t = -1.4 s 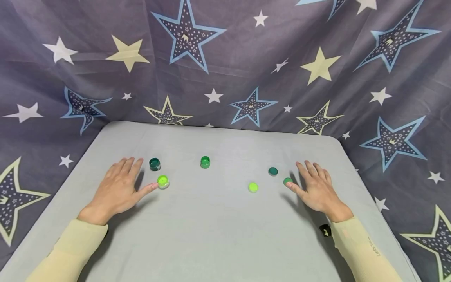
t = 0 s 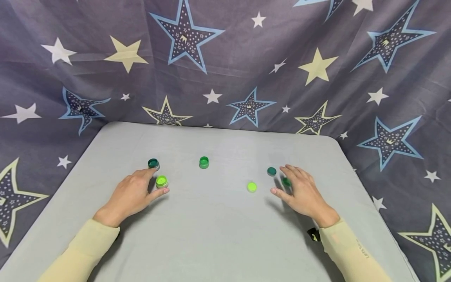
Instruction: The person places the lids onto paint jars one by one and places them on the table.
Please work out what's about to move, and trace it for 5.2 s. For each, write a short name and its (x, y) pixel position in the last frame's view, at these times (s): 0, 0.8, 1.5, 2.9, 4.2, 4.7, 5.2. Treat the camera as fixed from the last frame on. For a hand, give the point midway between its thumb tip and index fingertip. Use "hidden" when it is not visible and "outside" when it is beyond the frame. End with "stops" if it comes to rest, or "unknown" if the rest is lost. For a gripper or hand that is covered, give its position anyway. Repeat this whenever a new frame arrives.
lime green paint jar: (162, 183) (162, 183) (161, 182) (171, 185) (187, 193) (191, 196) (195, 197)
left hand: (157, 178) (160, 182) (160, 183) (169, 188) (185, 197) (189, 199) (193, 201)
right hand: (270, 178) (261, 180) (255, 182) (249, 183) (244, 190) (243, 192) (240, 194)

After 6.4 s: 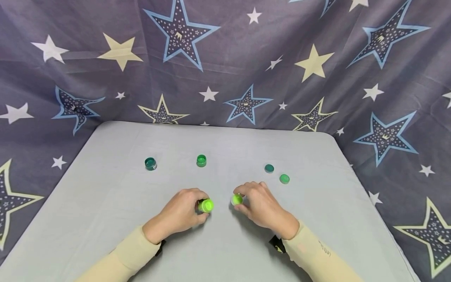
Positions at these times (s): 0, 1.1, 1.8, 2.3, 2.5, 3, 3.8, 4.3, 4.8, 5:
lime green paint jar: (206, 206) (213, 212) stops
lime green jar lid: (237, 200) (227, 208) (223, 211) stops
left hand: (203, 209) (207, 215) (210, 218) (211, 218) (212, 219) (212, 219) (211, 219) (213, 217) stops
right hand: (229, 203) (219, 211) (216, 213) (215, 214) (215, 214) (213, 214) (215, 214) stops

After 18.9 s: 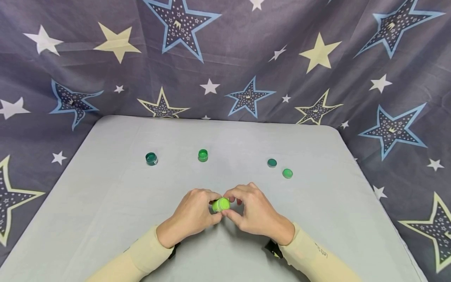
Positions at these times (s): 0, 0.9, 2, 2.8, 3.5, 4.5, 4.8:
lime green paint jar: (216, 206) (216, 205) (213, 198) (195, 186) (179, 175) stops
lime green jar lid: (223, 204) (223, 203) (218, 197) (198, 182) (181, 172) (176, 171) (176, 171)
left hand: (218, 208) (218, 206) (213, 200) (194, 187) (178, 175) (176, 174) (170, 166)
right hand: (217, 207) (218, 206) (225, 193) (237, 190) (242, 189) stops

